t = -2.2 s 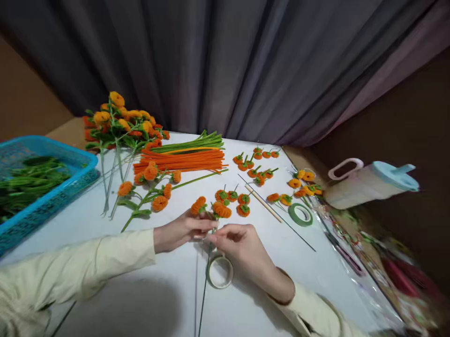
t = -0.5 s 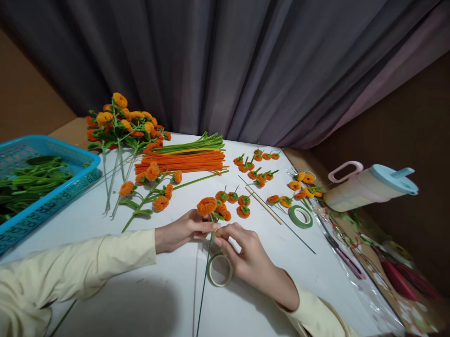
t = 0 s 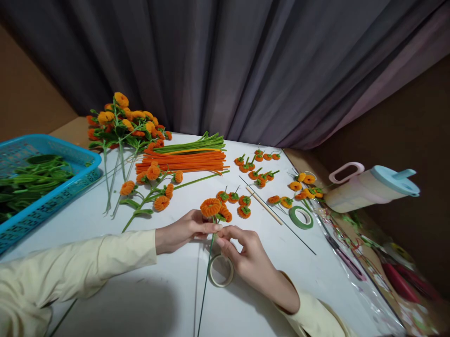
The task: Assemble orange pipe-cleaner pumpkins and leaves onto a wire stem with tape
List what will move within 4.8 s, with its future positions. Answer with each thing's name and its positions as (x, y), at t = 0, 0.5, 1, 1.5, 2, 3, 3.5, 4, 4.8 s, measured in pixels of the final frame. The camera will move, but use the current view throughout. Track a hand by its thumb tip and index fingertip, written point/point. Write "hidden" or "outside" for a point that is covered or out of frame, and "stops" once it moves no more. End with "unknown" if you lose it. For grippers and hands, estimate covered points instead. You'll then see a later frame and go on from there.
left hand: (221, 228)/(217, 232) (221, 230)/(220, 229) (222, 235)/(224, 231) (221, 236)/(218, 238) (223, 240)/(217, 240) (227, 227)/(223, 229) (226, 230)/(223, 224) (227, 229)/(223, 227) (226, 234)/(227, 229)
right hand: (219, 237)/(221, 249) (214, 239)/(220, 248) (212, 245)/(214, 256) (211, 247)/(210, 258) (216, 247)/(211, 257) (216, 244)/(219, 248) (216, 247)/(224, 255) (219, 247)/(223, 252) (214, 244)/(223, 262)

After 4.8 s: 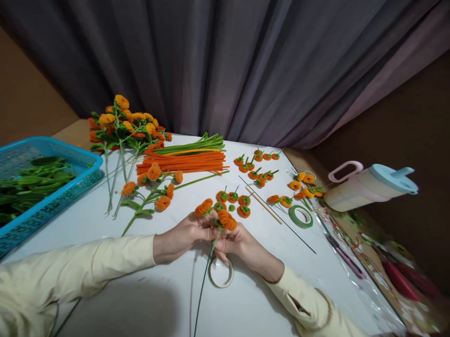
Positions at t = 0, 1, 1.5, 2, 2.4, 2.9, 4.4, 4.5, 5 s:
orange pipe-cleaner sprig on wire stem: (219, 221) (217, 221) (221, 229) (223, 224) (226, 222) (229, 222) (223, 224) stops
thin green tape roll with pale core: (221, 271) (224, 273) (219, 276) (224, 280) (224, 282) (224, 289) (219, 288) stops
left hand: (226, 233)/(226, 228) (226, 233)/(228, 240) (228, 246)/(226, 258) (228, 240)/(224, 238) (224, 234)/(224, 243) (229, 236)/(224, 242) (227, 243)/(232, 244) (221, 244)/(227, 242) (217, 231)/(228, 202)
right hand: (213, 243)/(223, 260) (218, 242)/(217, 262) (216, 256)/(209, 269) (221, 249)/(221, 271) (214, 244)/(224, 274) (218, 245)/(226, 270) (213, 256)/(220, 268) (214, 254)/(220, 265) (216, 253)/(215, 264)

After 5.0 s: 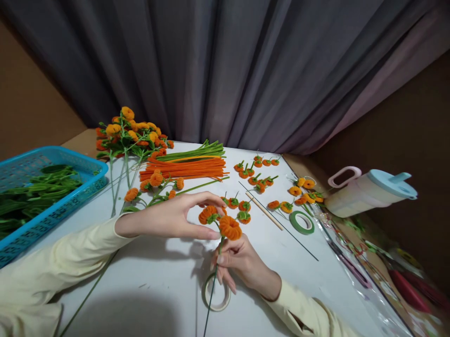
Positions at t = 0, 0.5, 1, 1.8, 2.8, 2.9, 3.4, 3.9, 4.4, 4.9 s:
orange pipe-cleaner sprig on wire stem: (223, 229) (223, 229) (226, 234) (232, 252) (232, 249) (232, 249) (227, 239) (220, 233) stops
left hand: (216, 235)/(227, 208) (212, 229)/(221, 213) (216, 233)/(233, 227) (223, 251)/(246, 243) (225, 252)/(246, 249) (226, 254)/(247, 251) (216, 231)/(238, 217) (225, 217)/(219, 219) (223, 235)/(219, 227) (222, 248)/(217, 230)
right hand: (216, 258)/(214, 270) (216, 253)/(213, 266) (212, 254)/(212, 269) (207, 261)/(214, 276) (205, 262)/(214, 275) (205, 263)/(215, 279) (208, 258)/(211, 277) (208, 257)/(210, 276) (210, 254)/(211, 274) (211, 253)/(204, 268)

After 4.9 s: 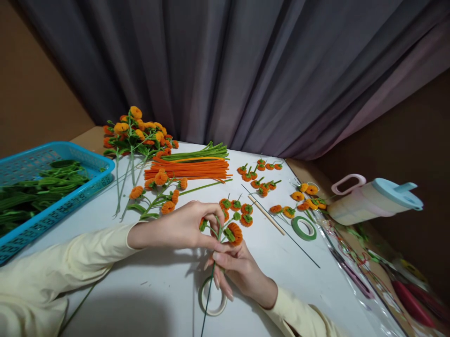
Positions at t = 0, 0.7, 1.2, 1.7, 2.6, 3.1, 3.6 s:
thin green tape roll with pale core: (212, 296) (214, 293) (215, 294) (218, 298) (221, 294) stops
left hand: (225, 250)/(221, 231) (224, 251)/(219, 232) (224, 254)/(221, 240) (210, 231)/(203, 232) (228, 244)/(217, 246) (227, 244)/(211, 247) (224, 242)/(211, 250)
right hand: (214, 254)/(206, 268) (212, 261)/(205, 267) (213, 268)/(208, 275) (218, 263)/(226, 287) (212, 248)/(219, 277) (215, 248)/(217, 276) (216, 250)/(217, 276)

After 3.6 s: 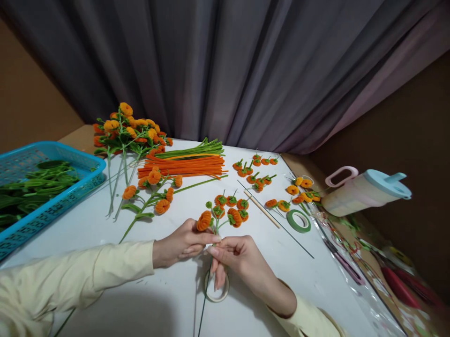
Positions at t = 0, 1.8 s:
orange pipe-cleaner sprig on wire stem: (216, 226) (209, 216)
thin green tape roll with pale core: (216, 286) (205, 285)
left hand: (219, 238)/(207, 245) (213, 232)/(213, 235)

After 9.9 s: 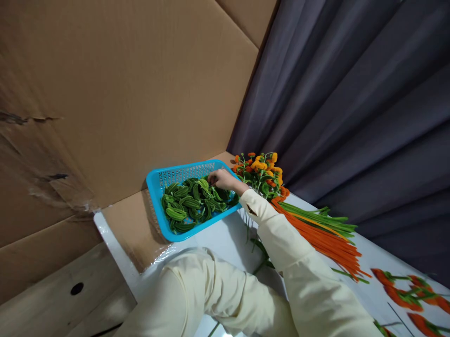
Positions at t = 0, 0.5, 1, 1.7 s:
green pipe-cleaner leaf: hidden (216, 181) (275, 213) outside
right hand: (209, 184)/(208, 182) (212, 184)/(213, 181) (278, 214)/(273, 213) outside

